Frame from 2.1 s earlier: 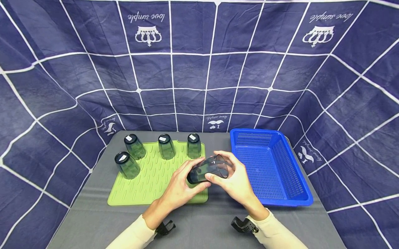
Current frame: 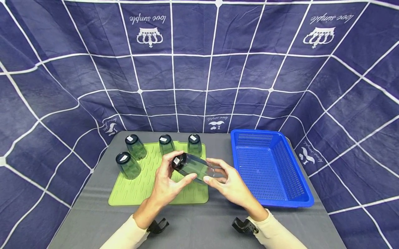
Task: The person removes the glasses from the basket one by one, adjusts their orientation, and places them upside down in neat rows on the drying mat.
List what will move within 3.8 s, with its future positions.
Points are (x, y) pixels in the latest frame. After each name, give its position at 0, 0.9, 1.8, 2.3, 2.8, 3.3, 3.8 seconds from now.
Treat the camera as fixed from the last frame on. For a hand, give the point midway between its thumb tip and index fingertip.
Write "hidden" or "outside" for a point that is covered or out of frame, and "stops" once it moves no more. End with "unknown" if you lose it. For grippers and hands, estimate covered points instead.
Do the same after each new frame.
dark green translucent glass: (193, 167) (184, 166) (176, 167) (171, 166) (168, 166) (165, 164) (165, 163)
left hand: (185, 165) (179, 163) (173, 162) (169, 161) (165, 160) (164, 158) (163, 158)
right hand: (203, 171) (210, 171) (216, 168) (221, 167) (227, 166) (233, 165) (237, 165)

